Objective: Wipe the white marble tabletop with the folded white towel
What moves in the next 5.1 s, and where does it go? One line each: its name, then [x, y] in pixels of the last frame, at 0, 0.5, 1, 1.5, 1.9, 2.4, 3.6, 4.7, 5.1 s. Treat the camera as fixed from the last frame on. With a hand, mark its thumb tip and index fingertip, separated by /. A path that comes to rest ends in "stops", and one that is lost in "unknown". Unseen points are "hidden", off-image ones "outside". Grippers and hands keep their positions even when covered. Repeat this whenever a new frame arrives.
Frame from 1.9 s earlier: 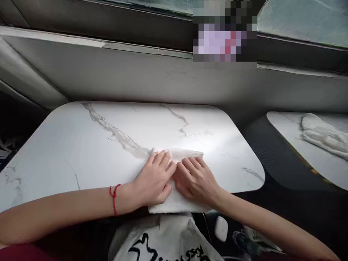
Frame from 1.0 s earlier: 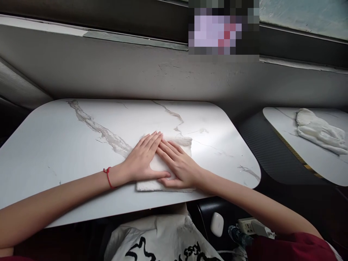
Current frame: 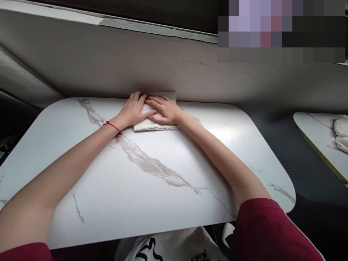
folded white towel: [156, 112] [154, 117] [145, 158] [128, 200] [102, 202] [93, 173] [112, 110] [65, 149] [33, 214]
left hand: [156, 112]/[149, 97] [153, 116]/[147, 101] [143, 158]/[130, 136] [119, 211]/[109, 183] [96, 211]/[81, 184] [79, 181]/[68, 157] [104, 106]/[102, 96] [43, 155]/[43, 137] [15, 239]/outside
right hand: [149, 118]/[142, 103] [148, 124]/[142, 107] [139, 174]/[125, 148] [125, 232]/[109, 190] [96, 235]/[80, 194] [81, 197]/[68, 166] [101, 118]/[98, 103] [50, 165]/[44, 140] [11, 258]/outside

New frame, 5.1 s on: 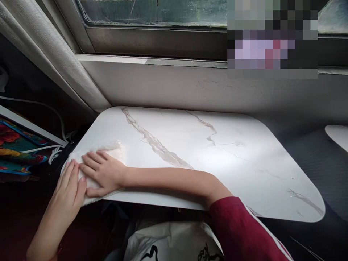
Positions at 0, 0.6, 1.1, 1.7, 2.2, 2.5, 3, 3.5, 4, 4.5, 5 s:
folded white towel: [95, 173] [85, 181] [99, 150] [128, 118] [130, 116] [133, 120] [143, 149] [157, 173] [165, 133] [173, 118] [173, 117]
left hand: [86, 184]/[78, 161] [76, 186]/[66, 165] [95, 149]/[91, 137] [120, 116]/[119, 109] [123, 113]/[121, 106] [126, 119]/[124, 111] [135, 149]/[133, 135] [145, 174]/[147, 151] [157, 131]/[155, 120] [167, 117]/[166, 110] [168, 116]/[166, 109]
right hand: [81, 197]/[80, 165] [69, 210]/[68, 177] [90, 162]/[89, 143] [120, 123]/[119, 111] [124, 118]/[122, 109] [126, 124]/[125, 113] [135, 158]/[132, 140] [144, 188]/[141, 161] [156, 138]/[154, 124] [168, 122]/[165, 112] [168, 121]/[165, 111]

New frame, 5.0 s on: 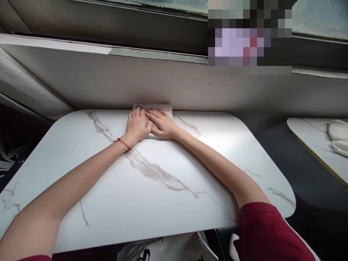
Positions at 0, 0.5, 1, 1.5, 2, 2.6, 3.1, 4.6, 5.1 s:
folded white towel: [153, 121] [154, 123] [176, 170] [187, 193] [188, 165] [185, 133] [187, 123] [214, 164] [228, 186]
left hand: [147, 121]/[145, 112] [150, 123]/[148, 115] [175, 172]/[171, 150] [187, 194]/[181, 165] [186, 166]/[181, 146] [182, 134]/[180, 120] [183, 121]/[180, 115] [209, 161]/[207, 144] [225, 187]/[222, 165]
right hand: [147, 127]/[143, 115] [150, 131]/[146, 118] [174, 186]/[168, 160] [184, 209]/[178, 178] [182, 177]/[176, 154] [181, 142]/[176, 125] [182, 128]/[177, 115] [205, 171]/[204, 151] [218, 195]/[220, 171]

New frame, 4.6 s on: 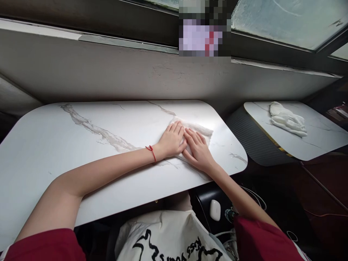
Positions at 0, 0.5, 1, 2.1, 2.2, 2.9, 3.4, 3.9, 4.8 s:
folded white towel: [190, 141] [201, 156] [194, 130] [189, 110] [189, 110] [199, 123] [226, 152] [234, 151] [206, 114]
left hand: [186, 140]/[184, 127] [199, 158]/[196, 142] [190, 129]/[188, 119] [185, 108]/[184, 104] [185, 108]/[183, 104] [196, 122]/[194, 114] [221, 154]/[219, 140] [231, 152]/[229, 139] [203, 113]/[201, 107]
right hand: [183, 148]/[181, 132] [194, 164]/[193, 145] [187, 135]/[185, 121] [186, 114]/[181, 104] [186, 114]/[182, 104] [195, 130]/[192, 118] [219, 162]/[220, 144] [231, 160]/[229, 143] [204, 119]/[199, 108]

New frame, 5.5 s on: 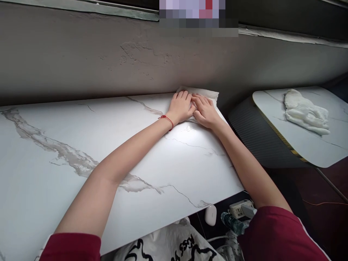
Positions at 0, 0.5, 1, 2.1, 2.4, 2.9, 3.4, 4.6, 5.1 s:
folded white towel: [197, 107] [197, 112] [211, 171] [190, 128] [177, 113] [174, 108] [174, 108] [180, 144] [185, 183]
left hand: [192, 104]/[190, 99] [191, 112]/[189, 106] [211, 179]/[208, 158] [185, 130]/[186, 119] [173, 116]/[172, 106] [169, 108]/[168, 102] [169, 108]/[169, 101] [176, 148]/[175, 131] [178, 187]/[178, 162]
right hand: [194, 111]/[187, 99] [193, 118]/[187, 107] [209, 191]/[207, 169] [184, 139]/[181, 122] [174, 123]/[168, 109] [170, 115]/[164, 103] [170, 114]/[164, 103] [177, 155]/[170, 135] [179, 200]/[173, 177]

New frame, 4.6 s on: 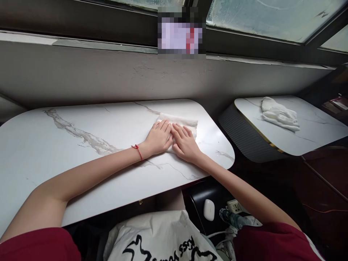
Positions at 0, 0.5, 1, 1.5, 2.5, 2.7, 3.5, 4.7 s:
folded white towel: [176, 134] [180, 160] [177, 144] [171, 126] [159, 111] [159, 111] [159, 117] [168, 136]
left hand: [172, 137]/[172, 126] [174, 165]/[174, 147] [173, 147]/[172, 133] [168, 128]/[167, 118] [156, 112]/[155, 106] [156, 112]/[155, 106] [156, 120]/[155, 112] [167, 138]/[166, 125]
right hand: [174, 143]/[168, 128] [175, 173]/[169, 151] [173, 155]/[166, 137] [168, 134]/[163, 121] [158, 117]/[152, 107] [157, 117]/[153, 107] [157, 124]/[153, 112] [167, 140]/[159, 128]

